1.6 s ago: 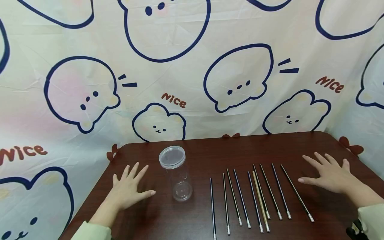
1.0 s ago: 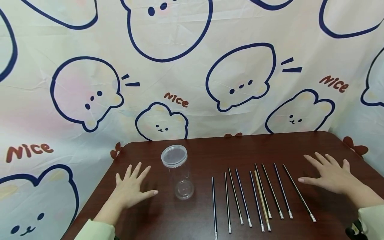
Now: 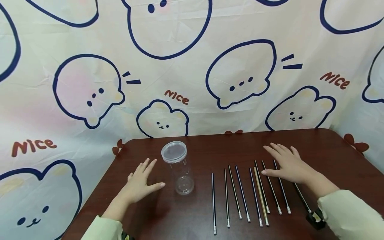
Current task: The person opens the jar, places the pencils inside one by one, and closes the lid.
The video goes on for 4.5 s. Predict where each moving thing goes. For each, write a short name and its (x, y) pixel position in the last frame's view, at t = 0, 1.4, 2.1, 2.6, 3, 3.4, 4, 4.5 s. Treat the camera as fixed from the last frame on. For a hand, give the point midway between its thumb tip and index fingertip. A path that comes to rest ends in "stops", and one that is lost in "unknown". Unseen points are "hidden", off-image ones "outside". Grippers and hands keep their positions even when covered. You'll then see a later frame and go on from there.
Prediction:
left hand: (157, 171) (174, 168) (174, 164) stops
right hand: (259, 159) (198, 156) (180, 152) (174, 150) (173, 150) (171, 151) (173, 150) (174, 148)

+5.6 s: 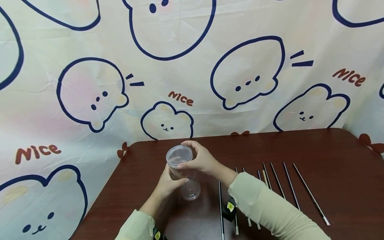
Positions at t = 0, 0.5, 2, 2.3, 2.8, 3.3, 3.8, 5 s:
translucent round jar lid: (179, 156) (179, 156) (179, 156) (179, 156) (179, 155) (180, 155) (180, 156) (188, 151)
right hand: (176, 154) (179, 153) (181, 154) (180, 157) (176, 154) (181, 156) (176, 154) (184, 150)

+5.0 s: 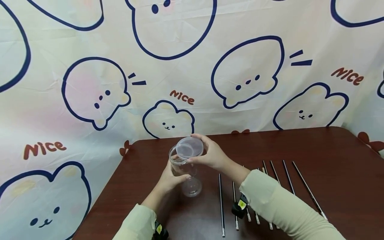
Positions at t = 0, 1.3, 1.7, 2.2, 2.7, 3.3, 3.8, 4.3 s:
translucent round jar lid: (190, 148) (216, 182) (225, 194) (234, 213) (244, 230) (251, 238) stops
right hand: (186, 147) (213, 180) (222, 193) (232, 213) (241, 227) outside outside (240, 237)

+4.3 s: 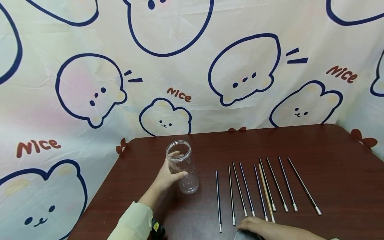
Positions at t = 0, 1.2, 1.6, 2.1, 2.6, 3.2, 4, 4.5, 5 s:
dark striped pencil with eraser: (304, 186) (304, 186) (304, 186) (304, 186) (304, 186) (304, 186) (303, 178) stops
right hand: (236, 233) (249, 209) (262, 191) (275, 182) (286, 171) (294, 168) (293, 176) (296, 177) unknown

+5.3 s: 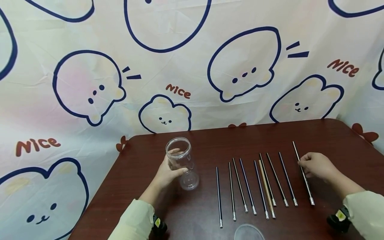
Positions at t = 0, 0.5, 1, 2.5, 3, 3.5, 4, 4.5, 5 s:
dark striped pencil with eraser: (303, 173) (289, 171) (269, 166) (218, 135) (203, 122) (196, 124) (187, 136) (186, 137) (185, 142)
right hand: (294, 163) (281, 157) (264, 153) (216, 124) (204, 114) (195, 117) (186, 123) (186, 115) (183, 118)

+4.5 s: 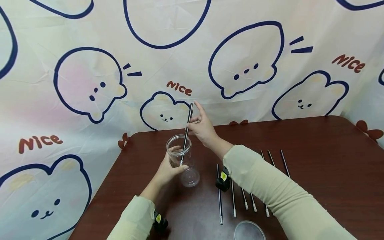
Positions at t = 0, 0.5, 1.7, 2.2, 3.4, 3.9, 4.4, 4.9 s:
dark striped pencil with eraser: (187, 135) (186, 140) (181, 159) (185, 160) stops
right hand: (186, 112) (183, 115) (170, 138) (173, 131) (229, 133) (249, 139) (268, 147) (281, 154)

